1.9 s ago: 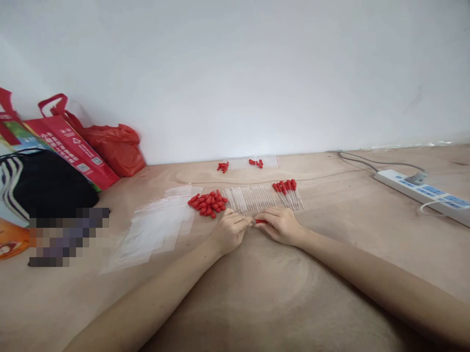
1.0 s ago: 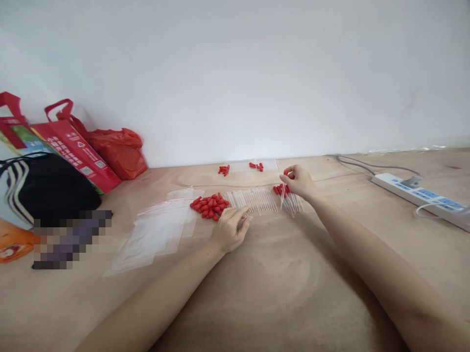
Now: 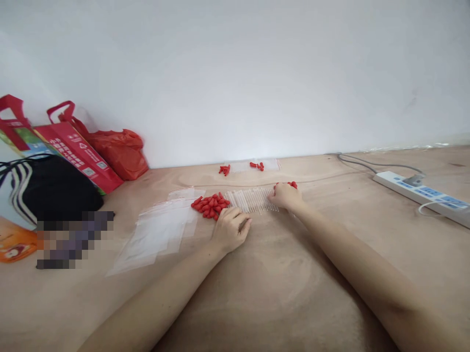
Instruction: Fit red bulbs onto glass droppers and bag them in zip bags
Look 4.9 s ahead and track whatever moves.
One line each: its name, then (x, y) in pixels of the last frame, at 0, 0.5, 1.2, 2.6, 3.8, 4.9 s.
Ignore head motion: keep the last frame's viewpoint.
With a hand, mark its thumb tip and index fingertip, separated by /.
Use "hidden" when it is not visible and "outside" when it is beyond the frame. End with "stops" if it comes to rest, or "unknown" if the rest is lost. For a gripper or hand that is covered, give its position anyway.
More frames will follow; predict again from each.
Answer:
red rubber bulb: hidden hidden (243, 211) (252, 223) (255, 233) (274, 187)
glass dropper tube: hidden hidden (277, 212) (264, 223) (266, 234) (279, 199)
left hand: (250, 221)/(250, 222) (224, 200)/(224, 199) (241, 209)/(244, 212) (255, 226)/(257, 224) (260, 235)/(259, 237) (236, 216)/(235, 209)
right hand: (272, 197)/(275, 196) (273, 196)/(275, 195) (277, 213)/(281, 217) (269, 226)/(272, 227) (266, 233)/(267, 237) (277, 195)/(277, 195)

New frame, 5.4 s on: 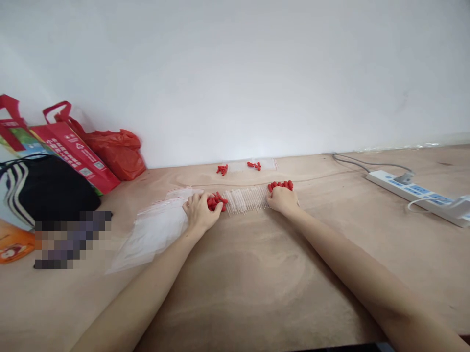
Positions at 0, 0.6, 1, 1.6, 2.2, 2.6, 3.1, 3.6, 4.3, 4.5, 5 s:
red rubber bulb: hidden (224, 203) (238, 202) (246, 228) (247, 221) (248, 225) (249, 229) (250, 231) (289, 184) (288, 184) hidden
glass dropper tube: hidden hidden (270, 209) (261, 220) (259, 222) (259, 226) (259, 229) (260, 231) (292, 196) (289, 196) hidden
left hand: (220, 204)/(214, 200) (228, 201)/(227, 202) (233, 209)/(238, 207) (248, 229)/(249, 228) (248, 223)/(250, 223) (249, 225)/(251, 228) (251, 230)/(252, 232) (253, 232)/(253, 234) (242, 224)/(243, 216) (242, 224)/(243, 218) (239, 221)/(238, 215)
right hand: (271, 197)/(272, 199) (271, 197)/(272, 200) (275, 213)/(277, 217) (270, 222)/(264, 223) (266, 225)/(266, 227) (266, 228)/(264, 230) (266, 229)/(266, 233) (262, 229)/(264, 235) (292, 192)/(289, 190) (287, 193)/(285, 194) (281, 193)/(280, 193)

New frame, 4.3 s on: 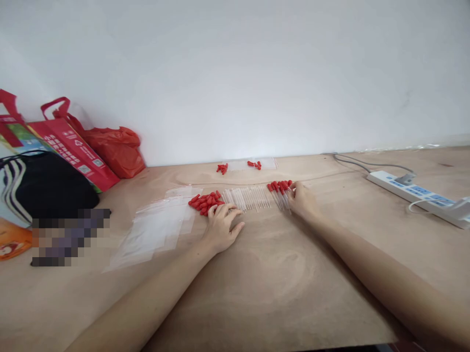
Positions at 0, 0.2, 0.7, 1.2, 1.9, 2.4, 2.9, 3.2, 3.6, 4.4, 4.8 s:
red rubber bulb: hidden hidden hidden hidden (222, 208) (239, 226) (245, 221) (245, 220) (246, 226) (246, 232) (244, 223)
glass dropper tube: hidden hidden hidden hidden (277, 203) (266, 215) (258, 219) (258, 220) (258, 226) (259, 231) (257, 225)
left hand: (241, 223)/(242, 215) (242, 223)/(242, 217) (238, 220)/(238, 214) (218, 203)/(212, 201) (223, 203)/(224, 204) (246, 229)/(244, 231) (246, 225)/(251, 221) (247, 224)/(251, 221) (249, 226)/(252, 228) (252, 234)/(254, 235) (247, 225)/(247, 217)
right hand: (292, 192)/(289, 189) (287, 193)/(285, 193) (281, 193)/(280, 192) (272, 196)/(270, 196) (276, 205)/(273, 206) (281, 218)/(269, 214) (267, 221)/(266, 224) (266, 223)/(264, 225) (266, 227)/(262, 229) (262, 230)/(264, 236) (263, 225)/(261, 227)

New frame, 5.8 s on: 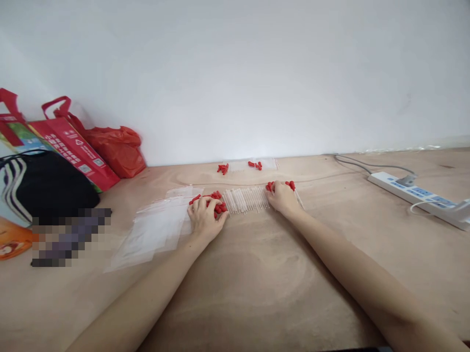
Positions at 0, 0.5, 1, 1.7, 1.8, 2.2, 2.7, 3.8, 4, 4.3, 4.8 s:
red rubber bulb: hidden hidden hidden (244, 220) (247, 220) (248, 222) (249, 230) (250, 216) (277, 183) (279, 186) hidden
glass dropper tube: hidden hidden (266, 194) (273, 210) (265, 217) (260, 222) (259, 229) (262, 219) (284, 193) (283, 196) hidden
left hand: (226, 212)/(221, 205) (211, 193)/(211, 193) (221, 192)/(215, 192) (247, 221)/(249, 219) (249, 224)/(251, 222) (251, 226)/(253, 225) (253, 231)/(253, 233) (248, 223)/(250, 215) (244, 220)/(246, 211) (243, 221)/(245, 219) (242, 220)/(243, 221)
right hand: (270, 192)/(272, 192) (266, 197)/(267, 195) (270, 198)/(273, 203) (278, 218)/(267, 213) (274, 222)/(264, 218) (267, 226)/(260, 224) (267, 228)/(262, 230) (269, 220)/(265, 223) (283, 197)/(278, 192) (283, 193)/(280, 193) (273, 192)/(273, 192)

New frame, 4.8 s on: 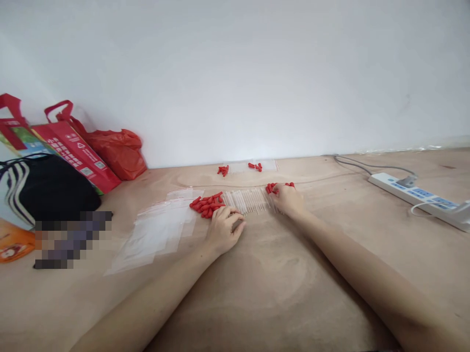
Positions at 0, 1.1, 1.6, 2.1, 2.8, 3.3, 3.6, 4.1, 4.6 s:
red rubber bulb: hidden (243, 218) (246, 223) (250, 232) (248, 234) (266, 194) (282, 188) hidden hidden
glass dropper tube: hidden (277, 206) (258, 223) (260, 231) (259, 233) (276, 203) (286, 198) hidden hidden
left hand: (243, 223)/(243, 223) (244, 218)/(242, 218) (248, 226)/(251, 225) (253, 234)/(252, 236) (254, 236)/(253, 237) (242, 222)/(243, 212) (241, 224)/(243, 219) stops
right hand: (274, 193)/(274, 194) (281, 212)/(273, 209) (267, 227)/(261, 225) (267, 231)/(266, 233) (262, 232)/(262, 238) (278, 206)/(275, 206) (287, 194)/(283, 194) (279, 194)/(278, 198) (266, 195)/(269, 193)

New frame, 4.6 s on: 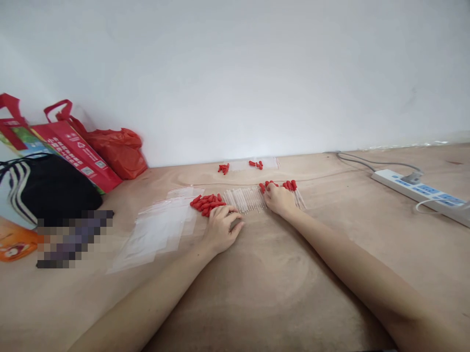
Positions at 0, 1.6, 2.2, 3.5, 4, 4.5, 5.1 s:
red rubber bulb: hidden (232, 188) (248, 222) (250, 230) (254, 202) (270, 185) hidden
glass dropper tube: hidden (277, 195) (260, 221) (260, 230) (264, 210) (274, 195) hidden
left hand: (241, 223)/(242, 220) (235, 194)/(235, 192) (251, 225)/(253, 223) (254, 232)/(253, 236) (243, 216)/(242, 204) (243, 220)/(237, 223) (214, 201)/(212, 201)
right hand: (267, 193)/(270, 191) (282, 201)/(276, 197) (269, 223)/(265, 223) (263, 229)/(262, 234) (269, 213)/(265, 211) (271, 192)/(272, 193) (263, 196)/(265, 196)

